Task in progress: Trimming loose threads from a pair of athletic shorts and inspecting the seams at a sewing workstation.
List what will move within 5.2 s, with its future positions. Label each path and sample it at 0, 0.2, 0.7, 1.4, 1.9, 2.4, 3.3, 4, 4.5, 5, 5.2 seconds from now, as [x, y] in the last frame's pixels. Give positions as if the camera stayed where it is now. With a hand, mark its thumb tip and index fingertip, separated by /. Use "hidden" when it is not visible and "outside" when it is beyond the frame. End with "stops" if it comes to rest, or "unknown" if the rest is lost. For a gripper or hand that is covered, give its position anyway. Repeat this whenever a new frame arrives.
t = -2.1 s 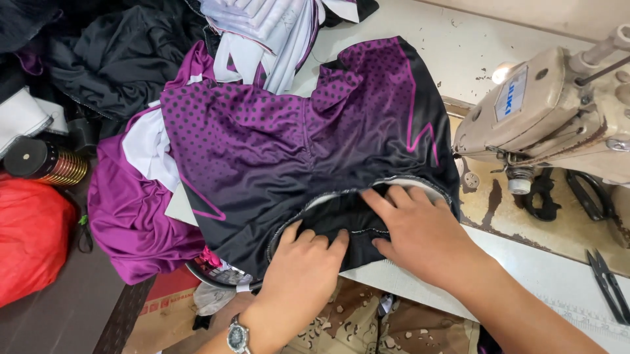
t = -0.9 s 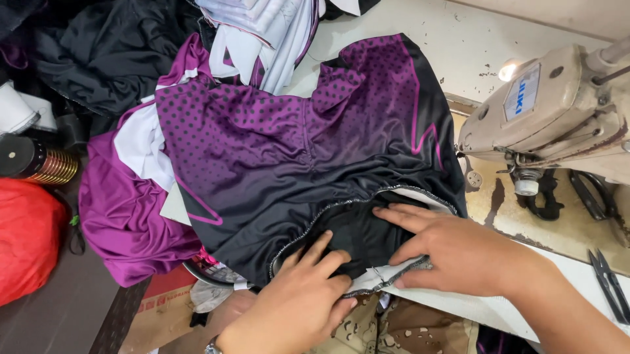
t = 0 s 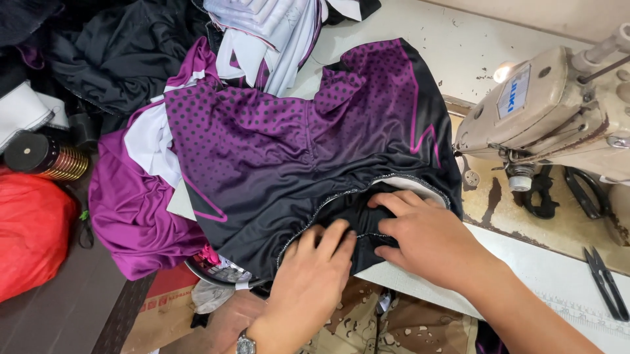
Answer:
purple and black athletic shorts: [312, 159] [311, 161] [326, 159] [270, 189] [269, 181] [269, 165] [258, 163] [266, 156] [263, 159] [259, 162] [258, 163]
left hand: [345, 267]/[351, 235] [345, 270]/[359, 239] [314, 133]/[320, 122] [353, 243]/[346, 243] [345, 242]/[352, 213] [341, 212]/[345, 187] [337, 206]/[341, 184] stops
right hand: [378, 254]/[388, 239] [373, 253]/[367, 233] [351, 251]/[352, 234] [354, 246]/[353, 224] [354, 243]/[360, 219] [411, 170]/[415, 138] [459, 191]/[448, 169] [453, 195]/[445, 190] [464, 185]/[460, 198] [544, 193]/[537, 194] [570, 160]/[578, 148]

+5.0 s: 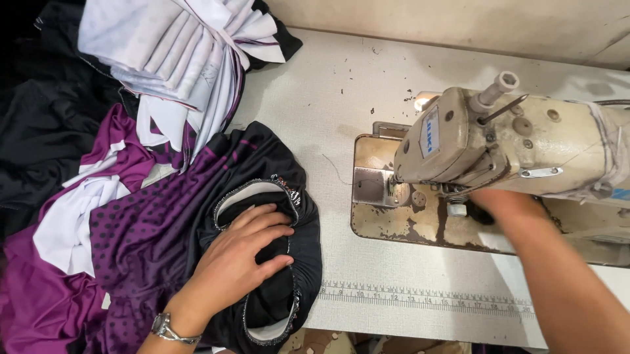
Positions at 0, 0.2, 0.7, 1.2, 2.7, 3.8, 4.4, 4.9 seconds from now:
purple and black athletic shorts: [197, 234] [196, 235] [200, 236] [200, 242] [299, 181] [301, 168] [305, 158] [297, 181]
left hand: [291, 259]/[291, 234] [291, 260]/[291, 234] [290, 262]/[290, 234] [290, 263]/[290, 224] [385, 205]/[388, 167] [392, 201]/[398, 169] [391, 204]/[398, 169] [393, 214]/[391, 174]
right hand: [485, 197]/[479, 197] [498, 166]/[502, 151] [481, 223]/[477, 219] [308, 321]/[299, 265] [405, 262]/[387, 222] [396, 266]/[389, 231] [398, 252]/[393, 222] [429, 257]/[440, 217]

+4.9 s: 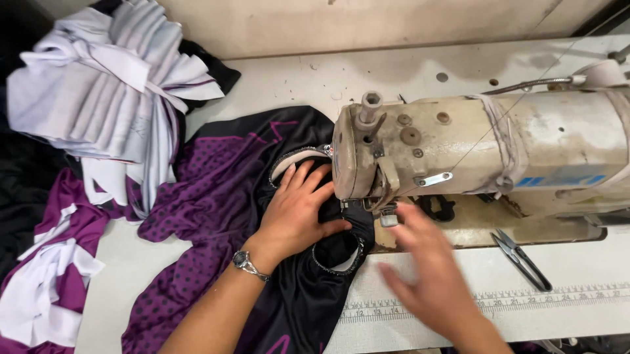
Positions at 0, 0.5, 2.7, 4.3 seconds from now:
purple and black athletic shorts: [246, 211] [249, 216] [122, 320] [142, 301]
left hand: [348, 227]/[340, 187] [350, 221]/[343, 176] [216, 304]/[207, 271] [190, 316]/[195, 305]
right hand: [386, 265]/[389, 224] [564, 251]/[598, 228] [448, 312]/[420, 268] [240, 299]/[236, 291]

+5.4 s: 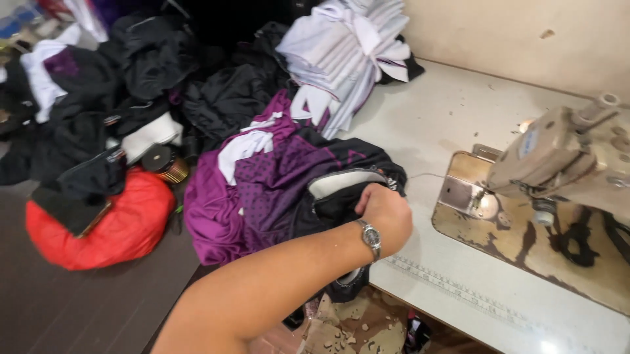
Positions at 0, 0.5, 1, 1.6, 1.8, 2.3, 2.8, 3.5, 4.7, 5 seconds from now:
purple and black athletic shorts: [310, 192] [328, 202] [332, 197] [336, 200] [341, 198] [341, 201] [354, 201] [354, 204] [346, 205] [346, 205]
black thread snips: hidden [534, 306] [434, 249] [456, 240] [459, 239] [467, 236] [494, 242] [470, 270] [456, 238] [459, 237]
left hand: [392, 225]/[384, 227] [384, 232]/[386, 221] [374, 230]/[379, 220] [363, 236]/[371, 222] [369, 236]/[378, 213] [370, 237]/[381, 212] [411, 263]/[417, 263] [403, 241]/[426, 242] [409, 238]/[409, 242] [410, 236]/[413, 240]

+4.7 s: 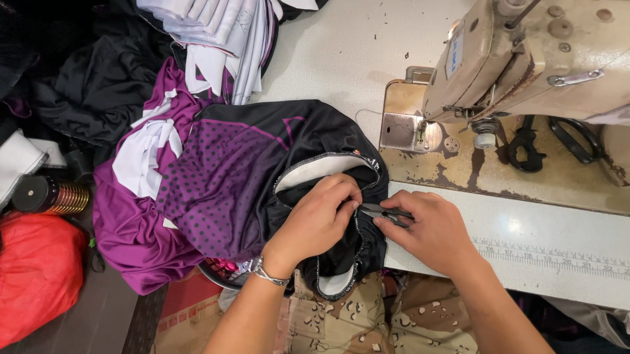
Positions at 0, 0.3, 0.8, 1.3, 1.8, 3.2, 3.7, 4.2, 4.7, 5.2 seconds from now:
purple and black athletic shorts: [276, 187] [275, 188] [276, 187] [277, 185] [275, 188] [230, 192] [154, 78] outside [218, 149] [228, 137]
black thread snips: [386, 213] [386, 212] [388, 212] [386, 214] [404, 208] [534, 204] stops
left hand: [355, 203]/[356, 206] [354, 201]/[359, 204] [354, 201]/[360, 202] [356, 203]/[362, 202] [357, 221]/[358, 224] [367, 257]/[367, 253] outside unknown
right hand: [379, 221]/[382, 211] [379, 219]/[381, 210] [381, 217]/[383, 209] [379, 219]/[382, 210] [402, 219]/[411, 204] unknown

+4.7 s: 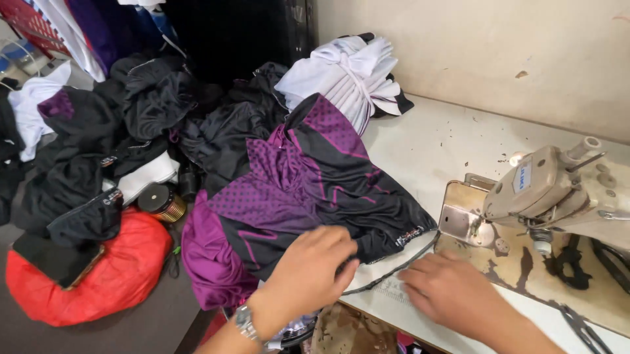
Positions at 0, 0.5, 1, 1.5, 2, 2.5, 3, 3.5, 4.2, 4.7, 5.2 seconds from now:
left hand: [355, 267]/[350, 253] [367, 247]/[362, 240] [368, 254]/[362, 237] [366, 250]/[362, 236] [369, 256]/[363, 237] [366, 250]/[360, 237] [364, 251]/[361, 237] [368, 265]/[363, 238] [369, 264]/[364, 238] [367, 262]/[363, 237] [368, 256]/[363, 241]
right hand: [407, 287]/[401, 278] [374, 262]/[375, 264] [377, 265]/[371, 249] stops

